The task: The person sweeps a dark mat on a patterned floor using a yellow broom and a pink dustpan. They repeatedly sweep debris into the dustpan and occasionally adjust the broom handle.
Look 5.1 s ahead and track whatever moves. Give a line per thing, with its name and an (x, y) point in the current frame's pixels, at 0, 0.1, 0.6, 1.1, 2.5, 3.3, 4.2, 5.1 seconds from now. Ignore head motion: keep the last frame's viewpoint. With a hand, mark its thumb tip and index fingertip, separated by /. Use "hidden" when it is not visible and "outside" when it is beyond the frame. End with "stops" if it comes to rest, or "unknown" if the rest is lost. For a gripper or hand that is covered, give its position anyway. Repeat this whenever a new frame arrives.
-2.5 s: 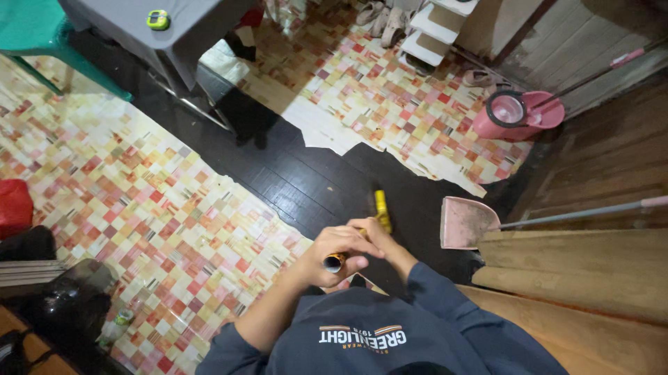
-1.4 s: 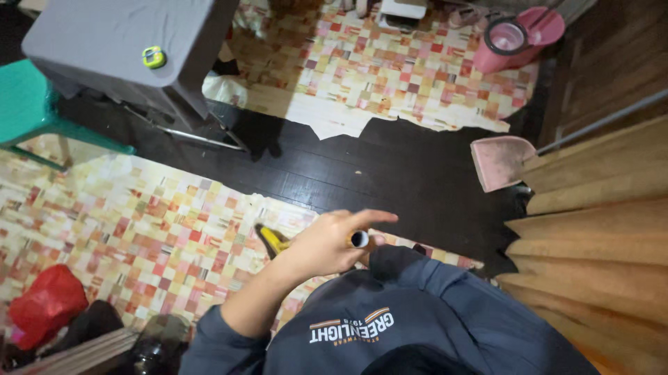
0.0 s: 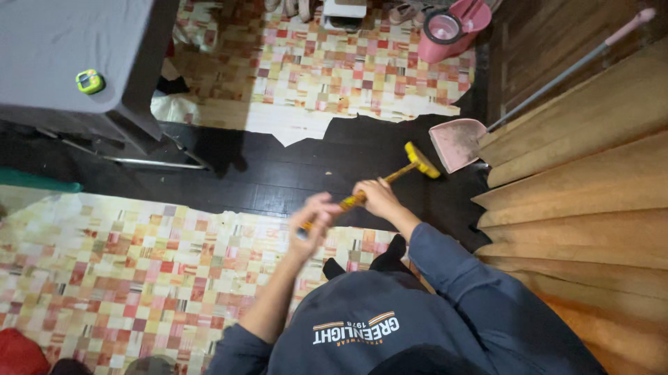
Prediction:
yellow broom: (363, 196) (335, 196) (305, 222) (393, 167) (415, 116) (423, 146) (357, 246) (436, 197)
left hand: (327, 215)/(335, 210) (290, 199)/(300, 193) (368, 228)/(388, 195) (401, 176)/(410, 169) (464, 133)/(490, 109) (419, 143)/(427, 141) (438, 251)/(452, 226) (433, 220)/(444, 217)
right hand: (358, 204)/(356, 195) (334, 204)/(331, 195) (312, 227)/(310, 224) (381, 179)/(383, 179) (413, 130)/(407, 118) (411, 158)/(406, 150) (357, 250)/(346, 251) (429, 205)/(427, 189)

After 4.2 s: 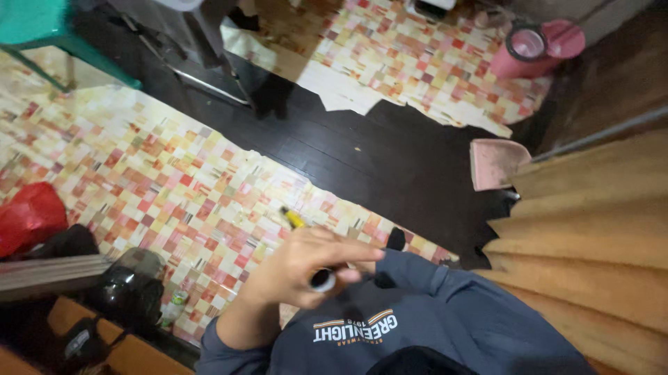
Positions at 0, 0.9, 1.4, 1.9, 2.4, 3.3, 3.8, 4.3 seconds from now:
yellow broom: (305, 242) (413, 222) (327, 244) (424, 202) (485, 177) (471, 132) (500, 153) (366, 190)
left hand: (354, 276)/(373, 256) (392, 243)/(403, 243) (410, 266)/(424, 257) (447, 227)/(457, 226) (513, 172)/(530, 174) (540, 150)/(568, 140) (516, 164)/(534, 163) (418, 157)/(433, 139)
right hand: (318, 245)/(308, 242) (410, 226)/(414, 210) (321, 234)/(317, 228) (405, 198)/(401, 194) (450, 182)/(448, 179) (436, 152)/(429, 154) (473, 158)/(465, 162) (370, 210)/(359, 203)

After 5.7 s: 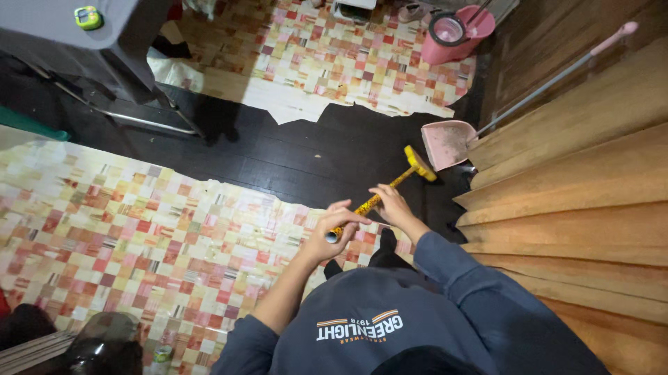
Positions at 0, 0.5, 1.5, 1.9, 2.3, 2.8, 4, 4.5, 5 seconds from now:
yellow broom: (376, 199) (306, 259) (411, 140) (389, 118) (372, 126) (415, 86) (312, 167) (379, 166) (345, 105)
left hand: (354, 224)/(364, 223) (399, 268)/(411, 258) (428, 150)/(437, 145) (381, 76)/(393, 70) (464, 83)/(486, 48) (452, 70)/(468, 57) (400, 168)/(422, 142) (367, 206)/(374, 206) (379, 67)/(387, 63)
right hand: (372, 207)/(369, 190) (300, 249)/(289, 251) (395, 154)/(390, 152) (372, 146)/(363, 140) (355, 145)/(348, 136) (385, 108)/(383, 108) (319, 190)/(311, 183) (368, 175)/(369, 167) (344, 134)/(347, 116)

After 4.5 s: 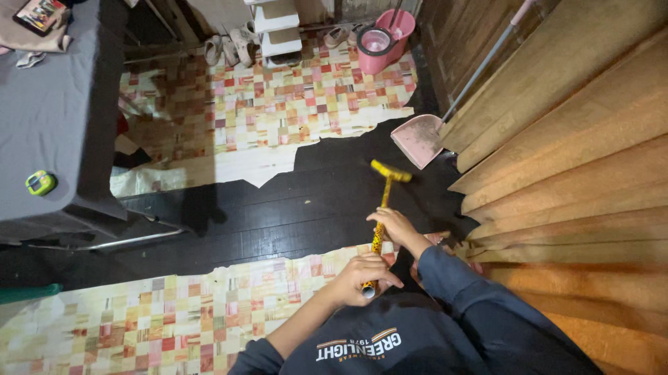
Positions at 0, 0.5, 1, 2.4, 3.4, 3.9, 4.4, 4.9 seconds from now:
yellow broom: (380, 225) (326, 200) (331, 245) (402, 157) (410, 158) (383, 183) (335, 275) (363, 246)
left hand: (389, 285)/(396, 285) (348, 178)/(354, 172) (415, 220)/(421, 209) (432, 130)/(431, 114) (430, 165)/(429, 161) (391, 188)/(391, 186) (394, 247)/(395, 233) (392, 270)/(388, 265)
right hand: (372, 229)/(369, 221) (334, 213)/(330, 193) (356, 223)/(343, 213) (418, 132)/(410, 122) (406, 173)/(387, 169) (373, 197)/(359, 180) (341, 264)/(324, 253) (361, 267)/(348, 261)

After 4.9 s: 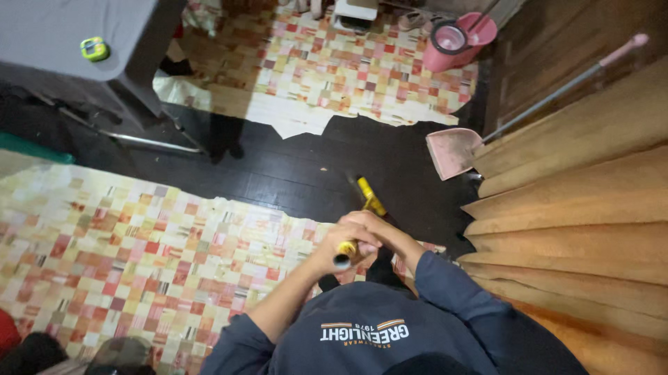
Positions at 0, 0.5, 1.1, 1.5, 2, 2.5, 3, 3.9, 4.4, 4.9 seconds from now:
yellow broom: (357, 221) (384, 206) (381, 195) (442, 164) (492, 119) (394, 172) (451, 142) (474, 153) (347, 199) (433, 159)
left hand: (376, 251)/(374, 245) (381, 234)/(382, 230) (404, 197)/(404, 182) (460, 176)/(461, 166) (480, 144)/(486, 131) (394, 182)/(391, 172) (446, 156)/(442, 149) (461, 174)/(458, 154) (355, 202)/(346, 192) (427, 175)/(421, 163)
right hand: (345, 242)/(336, 231) (387, 221)/(378, 189) (390, 217)/(382, 177) (445, 156)/(446, 151) (509, 106)/(510, 94) (441, 155)/(438, 159) (480, 134)/(478, 137) (521, 133)/(505, 122) (388, 191)/(384, 193) (465, 153)/(458, 158)

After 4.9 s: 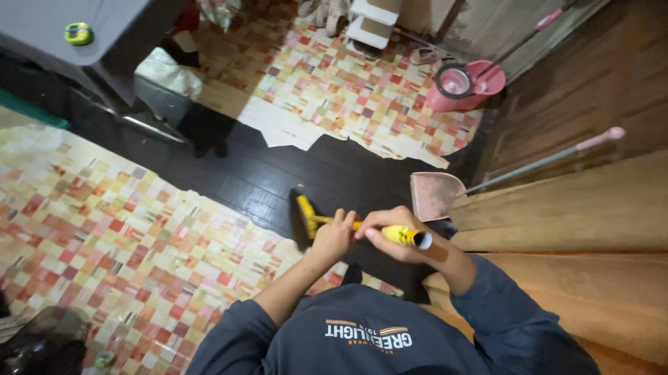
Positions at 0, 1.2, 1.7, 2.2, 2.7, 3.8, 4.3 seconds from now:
yellow broom: (355, 226) (367, 222) (378, 222) (411, 228) (382, 275) (344, 301) (371, 315)
left hand: (358, 236)/(354, 222) (367, 220)/(364, 223) (367, 207)/(372, 210) (412, 232)/(417, 221) (378, 276)/(379, 263) (343, 295)/(350, 283) (375, 304)/(378, 293)
right hand: (369, 237)/(362, 239) (449, 206)/(452, 208) (417, 211)/(416, 200) (385, 259)/(382, 244) (362, 310)/(362, 296) (339, 362)/(351, 370) outside

